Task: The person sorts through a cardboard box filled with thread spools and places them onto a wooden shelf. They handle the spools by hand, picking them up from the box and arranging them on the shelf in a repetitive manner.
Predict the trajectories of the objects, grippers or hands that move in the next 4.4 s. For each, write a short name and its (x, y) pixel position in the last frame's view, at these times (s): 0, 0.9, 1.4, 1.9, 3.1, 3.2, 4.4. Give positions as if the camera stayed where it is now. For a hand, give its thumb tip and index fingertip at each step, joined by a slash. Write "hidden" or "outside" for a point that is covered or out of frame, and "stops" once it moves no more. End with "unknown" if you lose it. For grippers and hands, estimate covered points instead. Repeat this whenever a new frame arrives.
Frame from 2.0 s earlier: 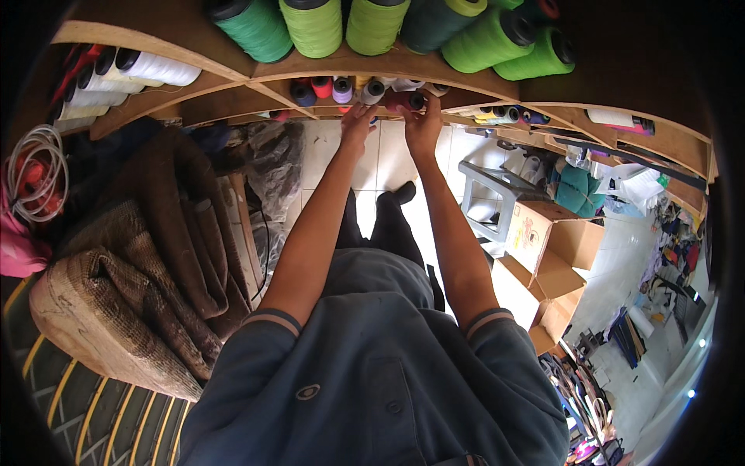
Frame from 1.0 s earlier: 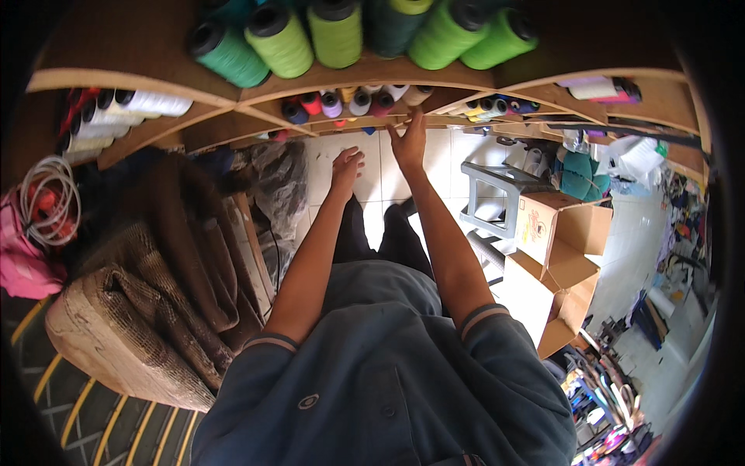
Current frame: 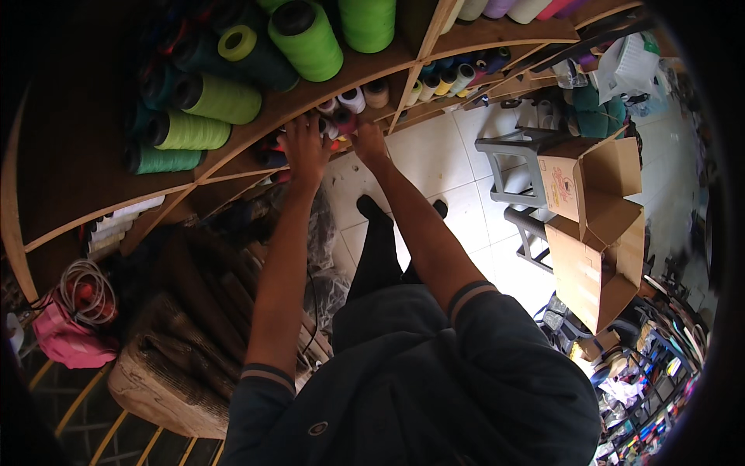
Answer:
left hand: (327, 139)/(317, 117) (502, 207)/(494, 206) (579, 254)/(580, 248) (614, 256)/(611, 253) (556, 241)/(556, 239) (557, 242)/(556, 239) (596, 228)/(587, 221)
right hand: (346, 136)/(355, 125) (550, 259)/(565, 255) (581, 305)/(581, 304) (601, 301)/(601, 300) (569, 243)/(573, 236) (569, 244)/(574, 236) (601, 260)/(591, 255)

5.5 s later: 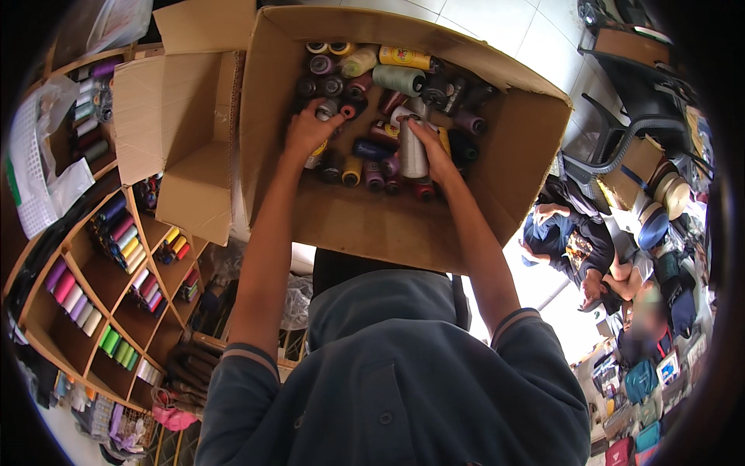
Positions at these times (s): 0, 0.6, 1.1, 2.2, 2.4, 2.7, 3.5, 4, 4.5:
light grey thread spool: (413, 148) (332, 170) (274, 288) (200, 385) (187, 380) (169, 368) (166, 337) (157, 314) hidden
grey spool with yellow label: (319, 137) (293, 172) (254, 236) (217, 352) (207, 354) (194, 350) (179, 343) (175, 326) (181, 321)
grey spool with yellow label: hidden hidden (240, 251) (202, 374) (192, 373) (175, 363) (173, 354) (174, 343) (174, 339)
left hand: (343, 119)/(321, 102) (321, 135)/(324, 125) (206, 219)/(237, 196) (206, 358)/(204, 344) (200, 360)/(198, 346) (193, 358)/(188, 345) (177, 350)/(173, 339) (173, 331)/(173, 325) (177, 325)/(176, 318)
right hand: (410, 121)/(403, 122) (343, 184)/(327, 159) (315, 223)/(293, 193) (187, 359)/(198, 348) (176, 358)/(188, 350) (161, 353)/(171, 346) (163, 338)/(159, 326) (155, 322)/(146, 315) unknown

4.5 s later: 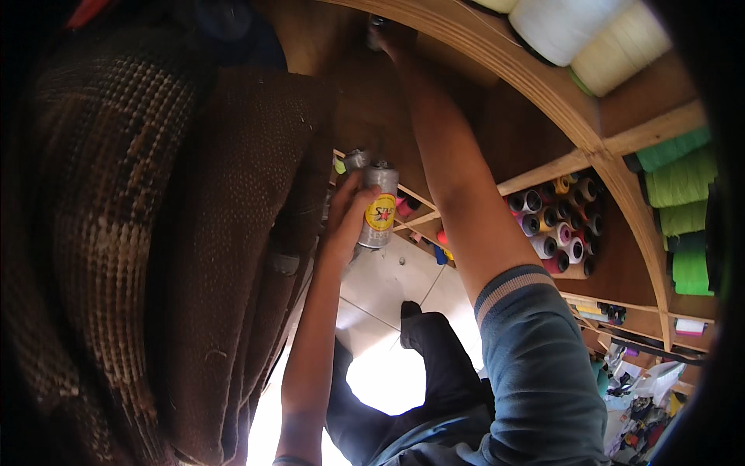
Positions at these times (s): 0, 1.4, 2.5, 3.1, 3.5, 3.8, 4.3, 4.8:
grey spool with yellow label: (378, 207) (379, 176) (363, 229) (368, 224) (375, 185) (404, 117) (424, 48) (424, 40)
grey spool with yellow label: (355, 162) (408, 174) (396, 45) (407, 42) (399, 44) stops
left hand: (374, 186)/(377, 174) (349, 152)/(379, 151) (345, 208)/(381, 203) (349, 206)/(372, 199) (349, 172)/(354, 161) (351, 194)/(355, 173) (361, 216)/(368, 193) (363, 215)/(378, 199)

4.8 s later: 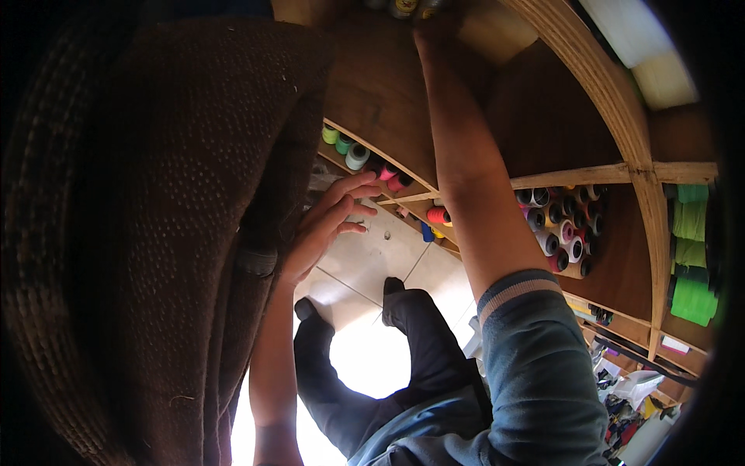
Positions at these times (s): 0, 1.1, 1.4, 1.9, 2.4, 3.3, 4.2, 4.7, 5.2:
dark grey spool with round label: hidden hidden hidden hidden hidden hidden (508, 446) (503, 464) (492, 461)
left hand: (352, 196)/(370, 176) (354, 341)/(361, 329) (369, 396)/(372, 385) (472, 452)/(468, 445) outside (480, 441)/(492, 434) (502, 449)/(514, 444) (512, 462)/(515, 454) (503, 458)/(497, 455)
right hand: (409, 8)/outside (425, 329)/(435, 310) (458, 425)/(468, 419) outside outside (466, 464)/(468, 460) (456, 448)/(451, 447) (461, 454)/(457, 452) (455, 459)/(457, 458)

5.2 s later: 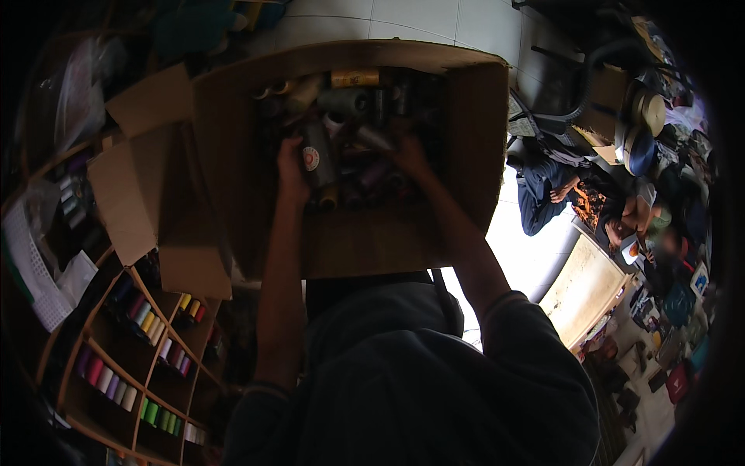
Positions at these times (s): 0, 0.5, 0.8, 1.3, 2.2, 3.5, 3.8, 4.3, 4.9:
dark grey spool with round label: (317, 155) (313, 162) (318, 164) (332, 163) (311, 184) (307, 190) (301, 186) (301, 235) (280, 363)
dark grey thread spool: hidden hidden hidden hidden (339, 148) (327, 150) (322, 147) (298, 187) (249, 353)
dark grey spool with round label: hidden hidden hidden hidden hidden hidden (388, 127) (382, 135) (260, 257)
dark grey thread spool: hidden hidden hidden hidden hidden hidden (398, 97) (344, 118) (231, 264)
left hand: (297, 138)/(311, 129) (293, 143)/(313, 134) (310, 139)/(316, 126) (346, 142)/(344, 129) (315, 160)/(316, 151) (311, 159)/(309, 152) (304, 160)/(305, 151) (288, 213)/(287, 189) (259, 366)/(244, 345)
right hand: (382, 148)/(388, 131) (366, 118)/(387, 108) (375, 117)/(400, 103) (398, 133)/(399, 123) (375, 105)/(402, 93) (380, 107)/(402, 90) (385, 130)/(397, 104) (392, 136)/(365, 124) (245, 262)/(237, 245)

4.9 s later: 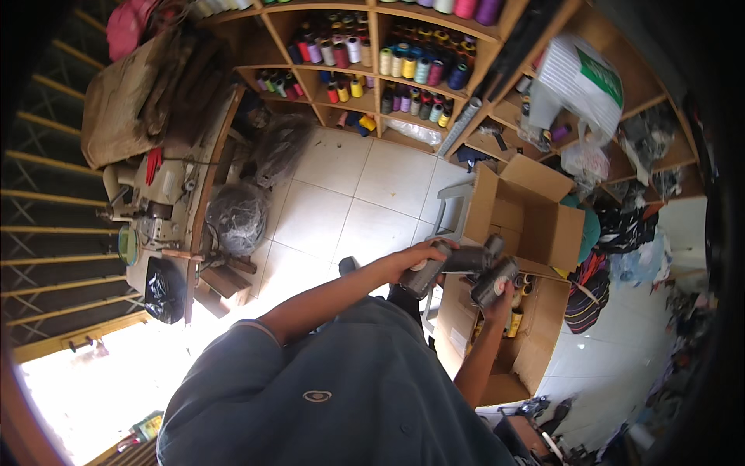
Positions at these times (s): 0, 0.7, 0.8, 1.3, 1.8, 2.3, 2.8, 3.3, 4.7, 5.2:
dark grey spool with round label: (424, 269) (255, 217) (254, 203) (244, 132) (240, 84) (255, 87) (258, 104) (258, 103) (264, 62) (261, 60)
dark grey thread spool: (464, 260) (271, 177) (269, 166) (250, 104) (244, 63) (255, 69) (264, 87) (265, 85) (261, 45) (262, 47)
dark grey spool with round label: (494, 283) (295, 168) (294, 153) (274, 76) (256, 59) (252, 38) (254, 39) (246, 37) (251, 28) (251, 28)
dark grey thread spool: (489, 253) (295, 158) (292, 147) (276, 78) (273, 45) (267, 32) hidden hidden (263, 23) (263, 23)
left hand: (443, 257)/(456, 247) (241, 203)/(260, 180) (239, 189)/(256, 171) (228, 122)/(240, 113) (228, 74)/(240, 70) (249, 74)/(254, 73) (256, 96)/(262, 94) (256, 93)/(263, 92) (253, 53)/(259, 50) (250, 51)/(256, 49)
right hand: (508, 283)/(497, 264) (318, 159)/(307, 161) (313, 148)/(302, 151) (290, 74)/(285, 81) (266, 59)/(274, 58) (253, 40)/(270, 32) (252, 37)/(254, 33) (247, 42)/(253, 35) (281, 22)/(284, 24) (254, 39)/(258, 40)

